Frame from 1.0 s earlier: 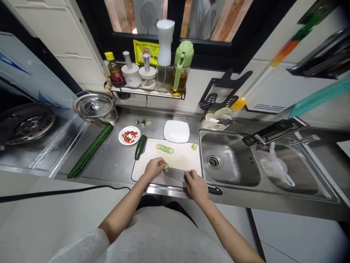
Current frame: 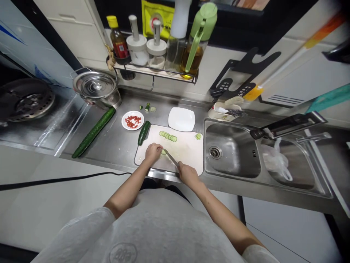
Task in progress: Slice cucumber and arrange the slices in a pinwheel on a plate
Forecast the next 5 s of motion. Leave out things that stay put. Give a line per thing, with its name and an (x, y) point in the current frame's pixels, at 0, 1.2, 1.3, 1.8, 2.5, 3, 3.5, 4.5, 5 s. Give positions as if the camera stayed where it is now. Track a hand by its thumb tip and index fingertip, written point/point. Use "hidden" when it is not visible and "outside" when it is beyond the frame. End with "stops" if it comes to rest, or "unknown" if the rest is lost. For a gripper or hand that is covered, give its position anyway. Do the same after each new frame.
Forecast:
kitchen knife: (173, 161) (172, 161) (173, 162) (179, 167) (187, 161) (192, 159) (191, 158) (173, 159) (172, 159)
cucumber slice: (164, 152) (164, 152) (164, 152) (165, 152) (149, 150) stops
cucumber slice: (174, 139) (174, 139) (174, 139) (174, 139) (174, 139) (174, 139) (174, 140) (163, 152) (164, 152)
left hand: (160, 150)/(162, 149) (160, 150)/(163, 149) (160, 150)/(163, 149) (164, 151)/(164, 150) (146, 149)/(147, 148) (175, 139)/(176, 135) (172, 140)/(173, 139) (163, 152)/(163, 149) (162, 152)/(163, 149)
right hand: (180, 168)/(179, 167) (181, 170)/(177, 166) (181, 170)/(177, 166) (188, 177)/(185, 174) (192, 169)/(191, 167) (196, 166)/(196, 161) (196, 166)/(195, 160) (182, 168)/(179, 165) (182, 168)/(178, 164)

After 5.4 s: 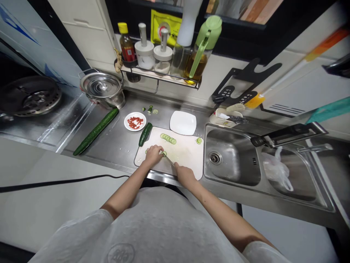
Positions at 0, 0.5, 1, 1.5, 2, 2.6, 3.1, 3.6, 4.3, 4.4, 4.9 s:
kitchen knife: (171, 163) (174, 166) (183, 165) (184, 165) (191, 165) (190, 165) (175, 162) (171, 161) (170, 159) (172, 160) (178, 168)
cucumber slice: (164, 154) (164, 153) (160, 156) (149, 152) stops
cucumber slice: (174, 141) (174, 141) (174, 141) (174, 141) (174, 141) (175, 144) (164, 153) (164, 153) (163, 153) (165, 154) (166, 154)
left hand: (162, 154)/(163, 152) (163, 154)/(162, 151) (158, 155)/(158, 154) (146, 151)/(147, 152) (172, 143)/(173, 138) (172, 143)/(174, 143) (161, 151)/(162, 150) stops
right hand: (180, 171)/(176, 167) (184, 176)/(180, 171) (188, 173)/(187, 171) (188, 173)/(187, 171) (194, 172)/(194, 170) (195, 173)/(194, 171) (183, 173)/(180, 170) (181, 170)/(178, 167) (180, 170)/(175, 165) (181, 170)/(176, 165) (185, 177)/(182, 172)

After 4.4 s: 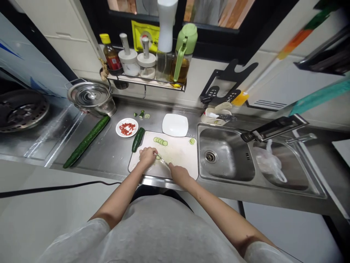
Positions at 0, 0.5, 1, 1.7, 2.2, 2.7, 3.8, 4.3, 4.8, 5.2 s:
kitchen knife: (165, 163) (172, 170) (172, 170) (182, 164) (185, 167) (174, 166) (164, 164) (167, 167) (172, 171) (175, 170)
cucumber slice: (159, 157) (160, 157) (143, 157) stops
cucumber slice: (165, 143) (165, 143) (165, 143) (165, 143) (165, 143) (158, 157) (157, 157) (157, 157) (158, 158) (159, 160)
left hand: (154, 155)/(157, 154) (155, 156)/(157, 155) (141, 157)/(141, 156) (160, 145)/(162, 141) (163, 143)/(165, 142) (155, 155)/(157, 155) (153, 155)/(156, 155) (153, 155)/(155, 155) (154, 157)/(155, 155) (155, 160)/(157, 159)
right hand: (175, 172)/(170, 168) (180, 179)/(176, 174) (180, 179)/(178, 176) (185, 172)/(186, 170) (189, 177)/(189, 175) (180, 177)/(180, 175) (173, 173)/(169, 169) (175, 177)/(171, 173) (179, 180)/(178, 178) (181, 178)/(180, 176)

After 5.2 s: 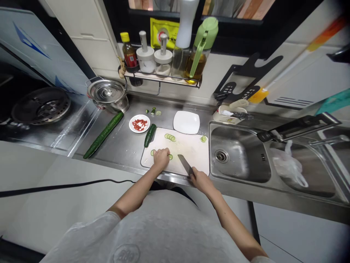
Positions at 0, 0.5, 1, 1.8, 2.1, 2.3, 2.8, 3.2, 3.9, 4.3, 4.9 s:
kitchen knife: (186, 167) (186, 165) (185, 165) (186, 165) (185, 164) (185, 164) (185, 161) (179, 159) (177, 159) (182, 164) (188, 169)
cucumber slice: (170, 157) (154, 153) (153, 153) (152, 153) (152, 153) (152, 153) (152, 153) (152, 153) (152, 153) (152, 153) hidden
cucumber slice: (173, 138) (173, 138) (173, 138) (174, 140) (175, 140) (175, 141) (171, 152) (171, 152) (171, 152) (171, 152) (162, 152)
left hand: (167, 156)/(169, 155) (151, 153)/(152, 152) (167, 146)/(168, 144) (173, 141)/(173, 138) (173, 141)/(175, 139) (173, 141)/(175, 139) (168, 150)/(170, 148) (168, 150)/(169, 149) (168, 150)/(170, 149) (169, 151)/(170, 149) (161, 152)/(162, 151)
right hand: (192, 175)/(192, 173) (193, 174)/(192, 172) (192, 175)/(190, 172) (192, 175)/(190, 171) (193, 175)/(190, 171) (193, 175)/(190, 171) (191, 171)/(189, 167) (188, 169)/(184, 165) (187, 169)/(182, 163) (191, 175)/(187, 169) (195, 179)/(193, 176)

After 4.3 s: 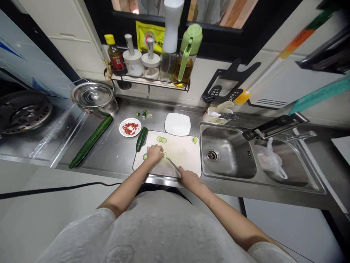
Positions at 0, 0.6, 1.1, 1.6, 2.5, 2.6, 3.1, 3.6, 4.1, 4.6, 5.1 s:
kitchen knife: (174, 167) (181, 170) (181, 166) (186, 163) (173, 163) (172, 163) (169, 162) (167, 162) (170, 165) (176, 167) (181, 162)
cucumber slice: (164, 155) (155, 156) (147, 157) (145, 157) (145, 157) (145, 157) (145, 157) (145, 157) (145, 157) (145, 157) hidden
cucumber slice: (164, 140) (164, 140) (164, 140) (165, 140) (161, 155) (161, 155) (162, 156) (161, 155) (162, 156) (162, 156) (147, 156)
left hand: (161, 154)/(162, 152) (154, 155)/(154, 154) (146, 154)/(146, 152) (164, 141)/(165, 139) (157, 154)/(159, 152) (157, 153)/(159, 152) (158, 153)/(160, 153) (157, 153)/(160, 153) (157, 153)/(160, 153) (161, 155)/(161, 155) (145, 156)/(145, 154)
right hand: (184, 176)/(180, 171) (188, 180)/(186, 177) (188, 175)/(187, 173) (192, 172)/(191, 169) (181, 173)/(179, 170) (180, 172)/(177, 169) (177, 171)/(174, 167) (177, 171)/(173, 167) (180, 174)/(174, 169) (184, 175)/(182, 169) (186, 168)/(185, 164)

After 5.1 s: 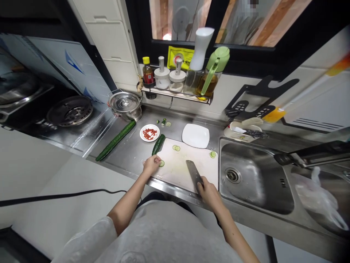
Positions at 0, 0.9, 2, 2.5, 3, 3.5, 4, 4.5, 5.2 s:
kitchen knife: (195, 176) (198, 171) (195, 173) (182, 176) (181, 176) (180, 176) (180, 175) (179, 174) (181, 181)
cucumber slice: (178, 148) (178, 148) (176, 165) stops
left hand: (160, 162)/(160, 161) (173, 152)/(174, 149) (175, 163)/(177, 162) (171, 162)/(173, 162) stops
right hand: (200, 183)/(200, 179) (203, 180)/(203, 179) (201, 184)/(199, 182) (189, 187)/(188, 183) (188, 187)/(186, 183) (187, 188)/(185, 183) (187, 187)/(185, 182) (185, 188)/(183, 182) (187, 197)/(185, 191)

